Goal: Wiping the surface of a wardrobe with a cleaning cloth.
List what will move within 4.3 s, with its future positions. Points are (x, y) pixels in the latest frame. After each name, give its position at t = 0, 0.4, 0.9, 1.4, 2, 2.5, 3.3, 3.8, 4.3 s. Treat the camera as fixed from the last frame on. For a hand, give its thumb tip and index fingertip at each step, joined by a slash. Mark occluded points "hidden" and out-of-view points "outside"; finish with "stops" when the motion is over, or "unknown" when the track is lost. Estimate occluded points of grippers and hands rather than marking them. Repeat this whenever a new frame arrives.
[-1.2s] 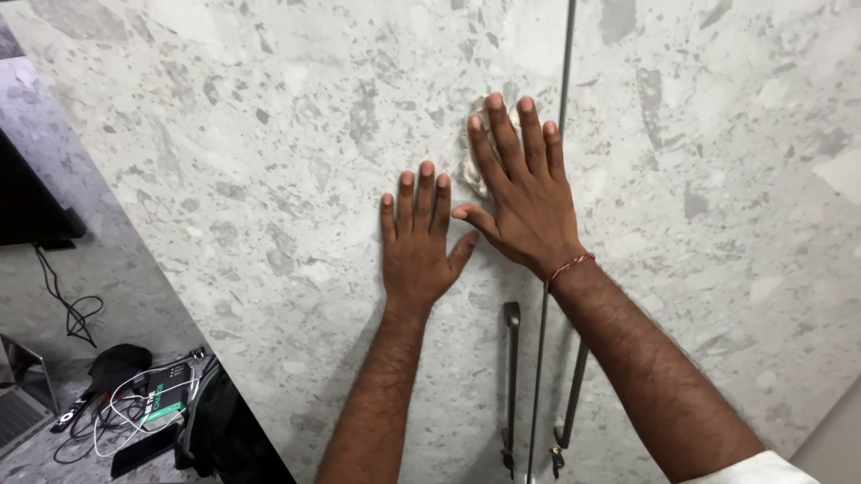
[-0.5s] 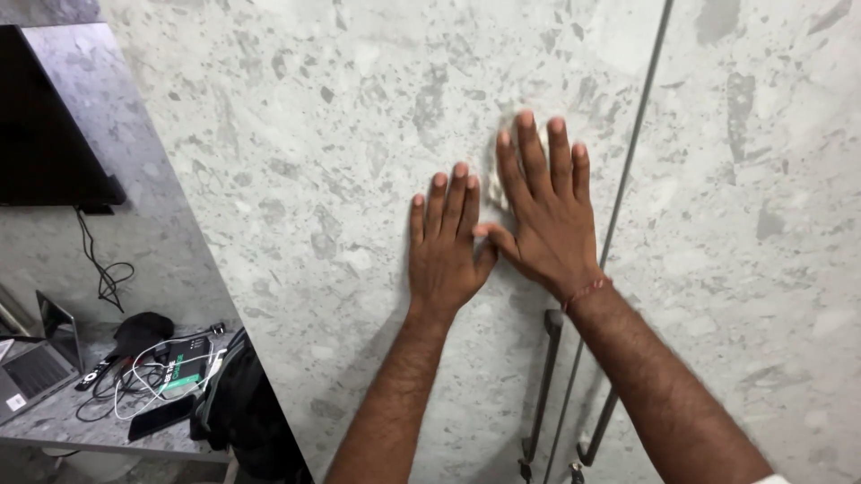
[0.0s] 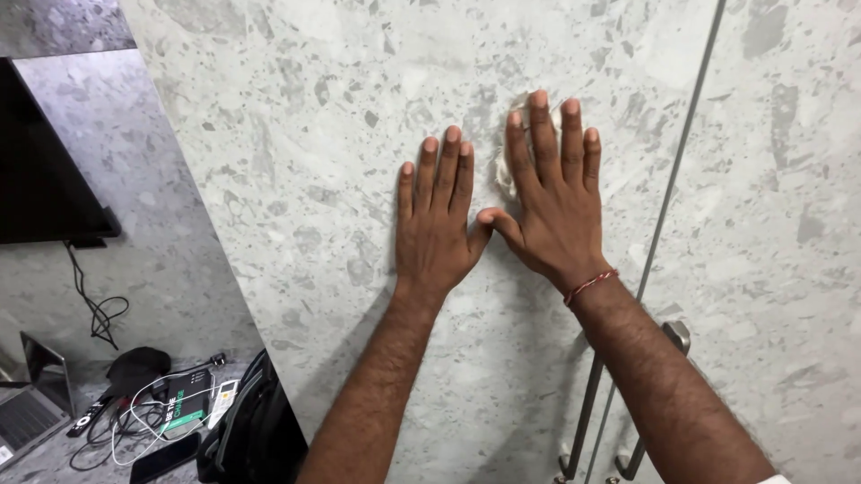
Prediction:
small white cleaning cloth: (527, 151) (515, 194) (488, 199) (457, 194) (403, 197) (357, 180) (281, 128) (229, 85) (297, 160)
left hand: (497, 205)/(464, 145) (492, 217)/(461, 155) (452, 190)/(425, 129) (439, 201)/(414, 143) (383, 218)/(354, 161) (377, 199)/(357, 156) (303, 153)/(260, 96) (269, 115)/(201, 51) (333, 186)/(276, 124)
right hand: (473, 213)/(512, 118) (465, 249)/(500, 161) (444, 256)/(479, 164) (414, 251)/(450, 156) (363, 261)/(389, 161) (358, 249)/(372, 130) (359, 185)/(391, 111) (352, 184)/(397, 104) (363, 178)/(393, 107)

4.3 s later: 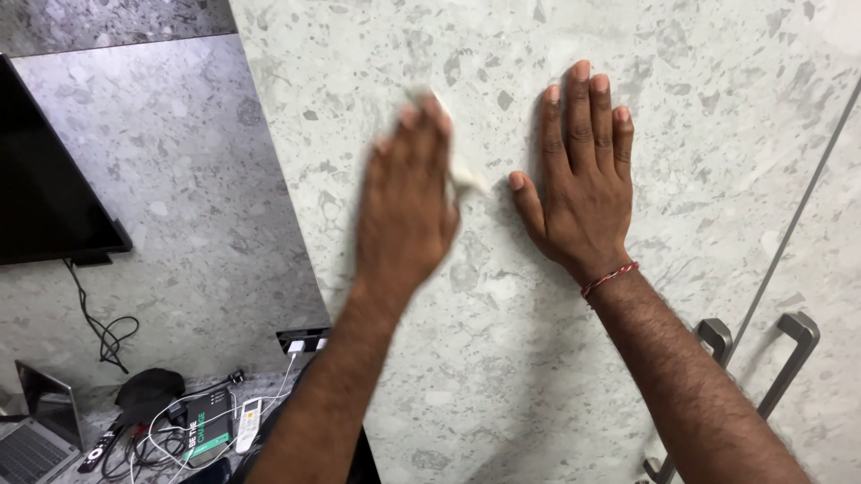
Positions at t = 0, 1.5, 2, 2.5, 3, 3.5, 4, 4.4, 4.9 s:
small white cleaning cloth: (439, 151) (441, 121) (435, 117) (432, 140) (440, 174) (454, 207) (460, 215) (404, 114) (442, 153)
left hand: (468, 180)/(430, 108) (459, 159)/(443, 91) (460, 161)/(439, 89) (457, 178)/(434, 108) (464, 209)/(442, 144) (466, 236)/(453, 175) (472, 247)/(459, 188) (429, 149)/(400, 79) (466, 190)/(439, 126)
right hand: (513, 170)/(554, 90) (535, 164)/(566, 90) (539, 166)/(572, 93) (541, 168)/(573, 95) (539, 170)/(574, 97) (543, 169)/(577, 98) stops

